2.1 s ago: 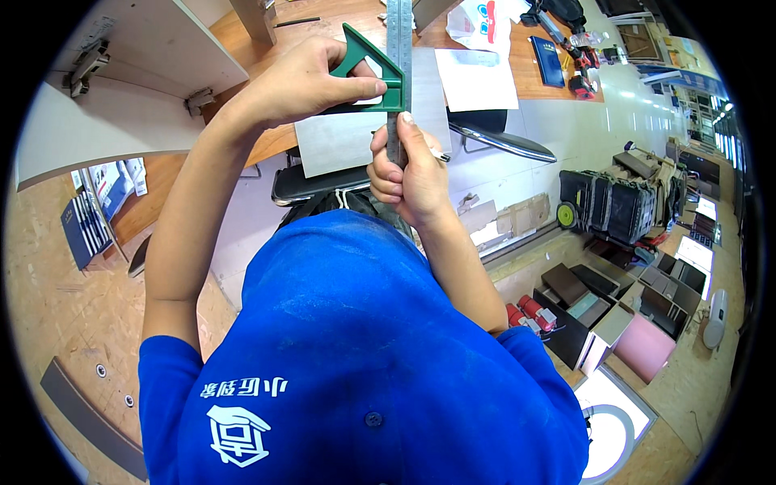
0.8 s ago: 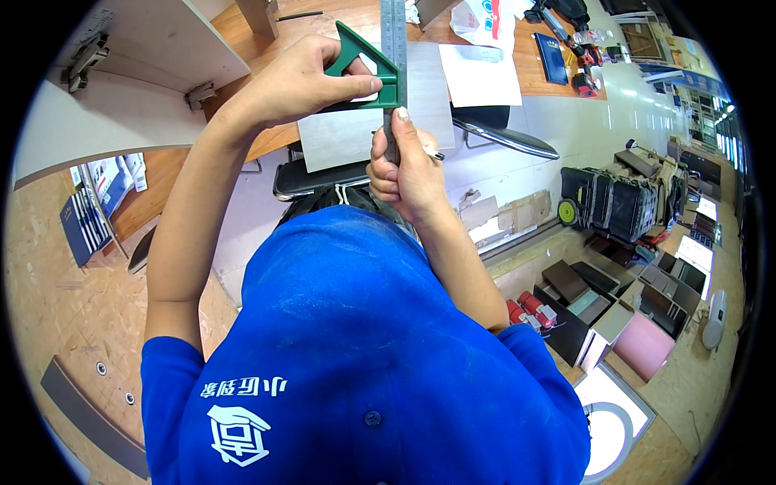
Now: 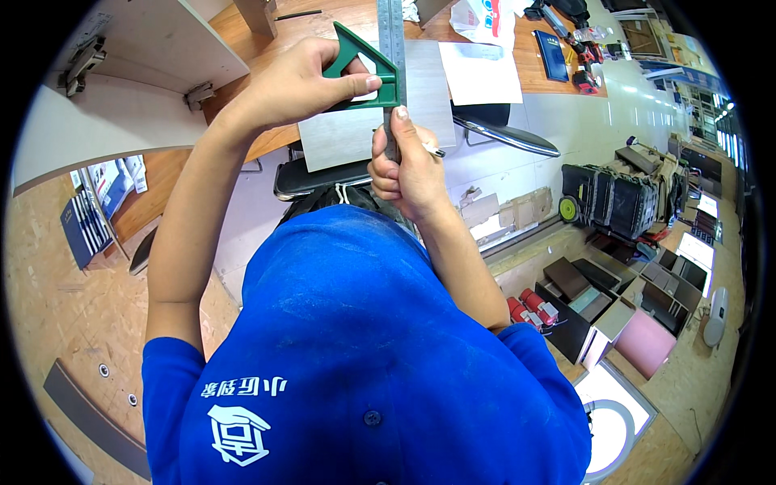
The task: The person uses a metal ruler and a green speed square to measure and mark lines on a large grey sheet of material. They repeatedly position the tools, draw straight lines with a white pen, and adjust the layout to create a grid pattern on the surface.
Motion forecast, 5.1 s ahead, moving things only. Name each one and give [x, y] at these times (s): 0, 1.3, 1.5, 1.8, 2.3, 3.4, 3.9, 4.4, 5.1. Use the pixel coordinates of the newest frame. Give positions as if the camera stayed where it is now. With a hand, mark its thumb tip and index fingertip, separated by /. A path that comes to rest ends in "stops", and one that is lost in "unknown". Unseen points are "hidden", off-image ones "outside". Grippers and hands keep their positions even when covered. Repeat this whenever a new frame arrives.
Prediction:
white pen: [434, 150] hidden hidden [434, 153] [433, 150] hidden [431, 149] [415, 145] [411, 142]
left hand: [379, 86]/[357, 85] [369, 69]/[355, 82] [368, 62]/[358, 78] [374, 70]/[360, 78] [374, 73]/[355, 84] [370, 75]/[350, 91] [363, 78]/[343, 89] stops

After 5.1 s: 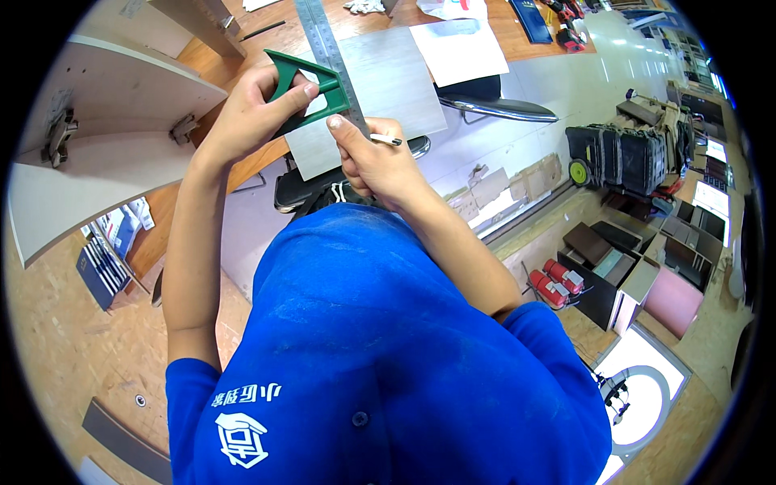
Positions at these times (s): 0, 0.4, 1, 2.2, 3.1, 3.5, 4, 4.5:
combination square with green head and steel ruler: [331, 84] [330, 83] [325, 84] [319, 87] [316, 90] [319, 87] stops
white pen: [384, 139] [381, 140] [375, 140] [365, 143] [362, 142] stops
left hand: [316, 88]/[306, 100] [314, 88]/[303, 100] [309, 93]/[302, 97] [303, 96]/[298, 106] [299, 103]/[294, 106] [301, 99]/[298, 100] stops
right hand: [330, 119]/[345, 155] [327, 119]/[340, 157] [323, 120]/[339, 157] [317, 126]/[334, 162] stops

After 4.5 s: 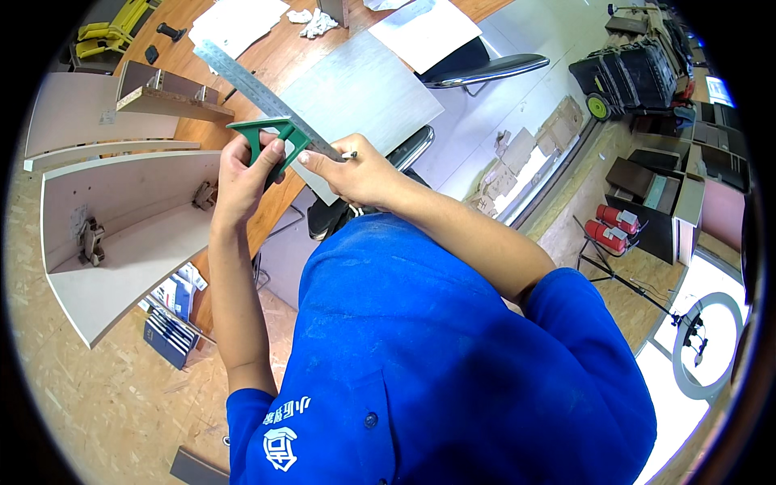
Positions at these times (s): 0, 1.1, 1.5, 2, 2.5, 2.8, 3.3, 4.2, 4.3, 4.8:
combination square with green head and steel ruler: [287, 124] [290, 130] [294, 142] [287, 90] [290, 84] stops
white pen: [347, 155] [350, 158] [350, 166] [378, 128] [376, 103] [340, 116] [342, 118] [331, 70] [326, 71] [320, 75]
left hand: [279, 141]/[279, 143] [282, 147]/[286, 152] [290, 159]/[290, 166] [282, 97]/[278, 102] [289, 88]/[279, 93] [292, 90]/[276, 94] [308, 101]/[290, 80] [313, 106]/[290, 82] stops
right hand: [300, 157]/[328, 184] [302, 161]/[332, 186] [307, 170]/[341, 190] [353, 144]/[358, 133] [364, 120]/[357, 107] [338, 128]/[324, 119] [341, 129]/[334, 123] [314, 73]/[311, 73] [311, 76]/[309, 74] [313, 81]/[310, 79]

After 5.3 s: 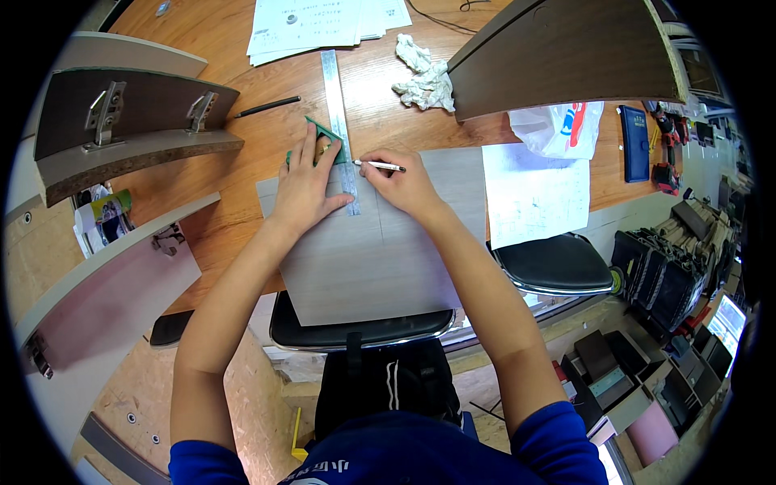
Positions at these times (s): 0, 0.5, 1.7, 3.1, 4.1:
white pen: [380, 165] [381, 164] [379, 164] [384, 189] [385, 190]
left hand: [345, 199]/[335, 142] [346, 198]/[335, 142] [346, 199]/[335, 143] [346, 199]/[337, 144] [347, 201]/[339, 160]
right hand: [365, 168]/[364, 161] [364, 168]/[362, 161] [363, 170]/[363, 167] [366, 188]/[364, 183] [373, 186]/[371, 175]

